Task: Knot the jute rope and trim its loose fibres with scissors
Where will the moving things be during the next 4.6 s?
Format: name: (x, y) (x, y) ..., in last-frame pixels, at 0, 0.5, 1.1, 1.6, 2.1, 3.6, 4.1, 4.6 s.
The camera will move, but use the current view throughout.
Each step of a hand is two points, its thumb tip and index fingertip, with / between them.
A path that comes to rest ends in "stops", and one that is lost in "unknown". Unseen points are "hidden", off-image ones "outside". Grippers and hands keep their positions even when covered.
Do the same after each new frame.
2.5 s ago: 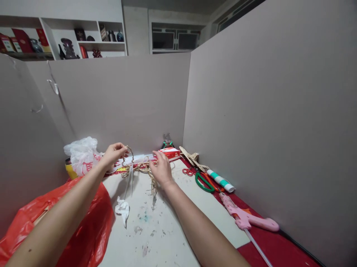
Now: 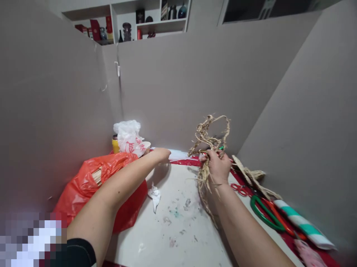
braided jute rope: (208, 147) (200, 162) (197, 166) (193, 165) (191, 165) (186, 172) (186, 170) hidden
red plastic bag of sticks: (103, 189) (108, 194) (107, 196) (108, 198) (118, 186) (129, 181) stops
smartphone: (35, 243) (35, 243) (35, 243) (35, 243) (35, 243) (35, 243) (48, 238) (72, 206)
left hand: (170, 160)/(169, 157) (123, 171)/(126, 162) (36, 258)/(37, 222) (61, 236)/(55, 202) (90, 197)/(98, 180) outside (26, 256)/(38, 227) (69, 208)/(75, 190)
right hand: (207, 151)/(211, 152) (199, 166)/(202, 166) (196, 172)/(198, 169) (192, 172)/(193, 169) (191, 170)/(191, 167) (186, 175)/(187, 171) (186, 174)/(187, 171) unknown

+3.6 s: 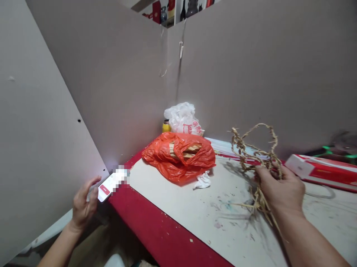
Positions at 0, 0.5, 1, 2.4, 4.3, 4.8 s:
braided jute rope: (258, 165) (258, 163) hidden (261, 153) (221, 161) (229, 160)
smartphone: (111, 184) (122, 174) (134, 162) (136, 158) stops
left hand: (98, 187)/(100, 174) (115, 176)/(120, 164) (134, 161)/(137, 151) (203, 155)/(203, 159) (211, 137)/(212, 140) (216, 135)/(223, 136)

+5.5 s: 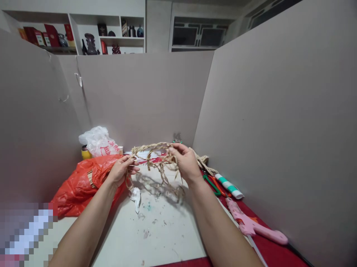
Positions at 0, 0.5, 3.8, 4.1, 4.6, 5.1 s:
braided jute rope: (153, 157) (220, 145) (177, 173) (161, 172) (143, 142) (131, 178)
left hand: (134, 160)/(133, 160) (144, 184)/(141, 183) (112, 234)/(115, 195) (146, 160)/(150, 167) (82, 144)/(81, 145) (79, 150)/(89, 145)
right hand: (169, 148)/(170, 147) (244, 133)/(247, 130) (201, 138)/(199, 134) (188, 144)/(188, 128) (211, 137)/(212, 134) (250, 133)/(255, 130)

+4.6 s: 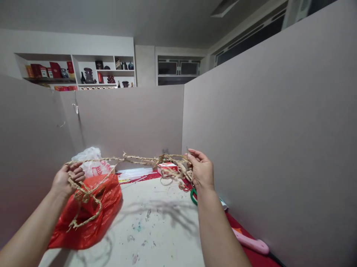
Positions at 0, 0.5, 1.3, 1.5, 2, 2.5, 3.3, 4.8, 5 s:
braided jute rope: (131, 160) (119, 195) (138, 206) (145, 200) (131, 205) (129, 204) (123, 206) (117, 212) (115, 212)
left hand: (76, 165)/(75, 166) (73, 171)/(83, 166) (161, 191)/(163, 191) (155, 183)/(155, 183) (152, 189)/(151, 188) (141, 180)/(140, 178) (135, 184)/(134, 184) (150, 199)/(149, 201) (148, 199)/(146, 202)
right hand: (187, 153)/(189, 151) (211, 150)/(216, 147) (176, 157)/(175, 151) (181, 154)/(183, 149) (164, 162)/(160, 156) (148, 178)/(148, 182) (140, 186)/(138, 188) (151, 196)/(150, 196) (150, 197)/(148, 198)

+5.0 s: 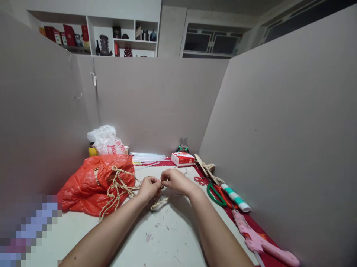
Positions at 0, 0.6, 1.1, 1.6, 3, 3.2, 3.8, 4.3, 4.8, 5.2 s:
braided jute rope: (128, 191) (134, 191) (136, 189) (146, 189) (156, 190) (155, 189) (147, 187) (146, 192) (142, 191) (138, 188)
left hand: (163, 184)/(161, 186) (152, 174)/(151, 176) (154, 173)/(150, 171) (156, 166)/(155, 163) (173, 161)/(169, 163) (166, 159)/(161, 162) (153, 153)/(149, 155) (161, 169)/(160, 170) (161, 169)/(159, 174) (156, 168)/(153, 169)
right hand: (165, 183)/(162, 183) (159, 174)/(157, 174) (158, 169)/(159, 173) (171, 161)/(171, 165) (175, 162)/(175, 165) (174, 162)/(174, 163) (163, 168)/(159, 166) (171, 164)/(170, 169) (181, 157)/(178, 161) (179, 157)/(174, 160)

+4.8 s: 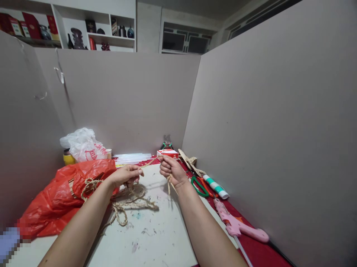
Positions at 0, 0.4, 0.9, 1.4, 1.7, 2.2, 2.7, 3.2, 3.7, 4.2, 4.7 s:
left hand: (143, 172)/(142, 177) (139, 171)/(136, 172) (142, 173)/(142, 171) (137, 162)/(135, 164) (140, 165)/(136, 164) (143, 165)/(139, 166) (145, 167)/(141, 169) (143, 165)/(143, 164) (145, 168)/(142, 167) (144, 168)/(140, 169) (142, 165)/(140, 166)
right hand: (163, 157)/(161, 161) (161, 157)/(157, 160) (140, 176)/(134, 170) (144, 174)/(137, 171) (147, 173)/(142, 170) (142, 170)/(141, 169) (148, 166)/(147, 165) (147, 169)/(145, 168) (149, 169)/(142, 165) (145, 171)/(141, 164) (145, 172)/(140, 168)

